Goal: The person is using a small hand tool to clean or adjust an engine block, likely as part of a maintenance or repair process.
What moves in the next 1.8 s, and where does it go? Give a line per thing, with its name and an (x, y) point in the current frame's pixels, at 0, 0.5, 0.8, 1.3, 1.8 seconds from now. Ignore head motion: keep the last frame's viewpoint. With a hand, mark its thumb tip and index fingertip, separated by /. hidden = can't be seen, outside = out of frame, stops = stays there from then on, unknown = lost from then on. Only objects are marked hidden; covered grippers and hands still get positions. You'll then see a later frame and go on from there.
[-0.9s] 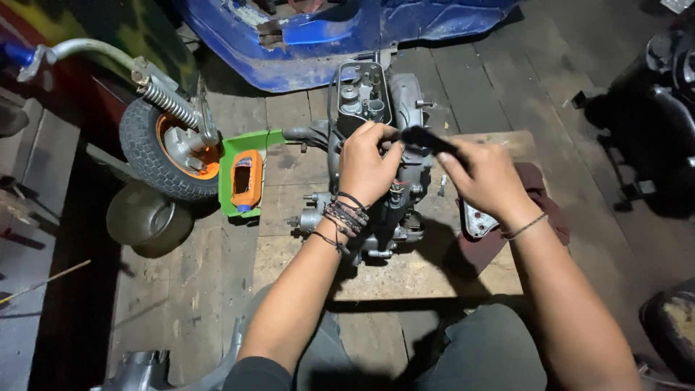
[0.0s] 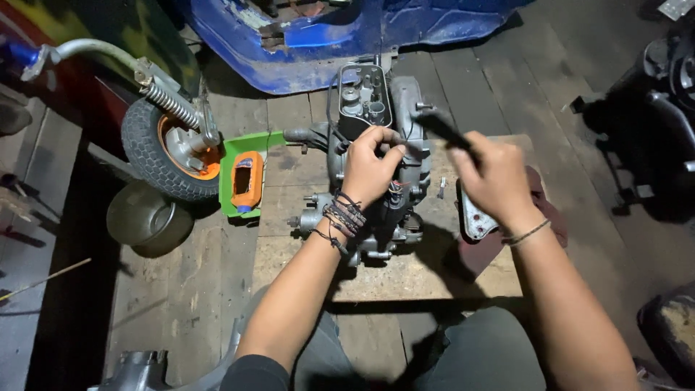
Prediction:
black hand brush: (447, 134) (442, 139) (469, 122) (466, 123) (444, 139)
small dark metal part: (397, 143) (405, 138) (411, 134) (411, 132) (405, 132)
left hand: (401, 148)/(401, 141) (408, 147)/(404, 139) (421, 143)/(413, 139) (416, 134)/(419, 129) (411, 134)/(417, 137)
right hand: (454, 154)/(450, 152) (445, 157)/(447, 162) (477, 141)/(473, 151) (473, 142)/(472, 150) (449, 154)/(446, 160)

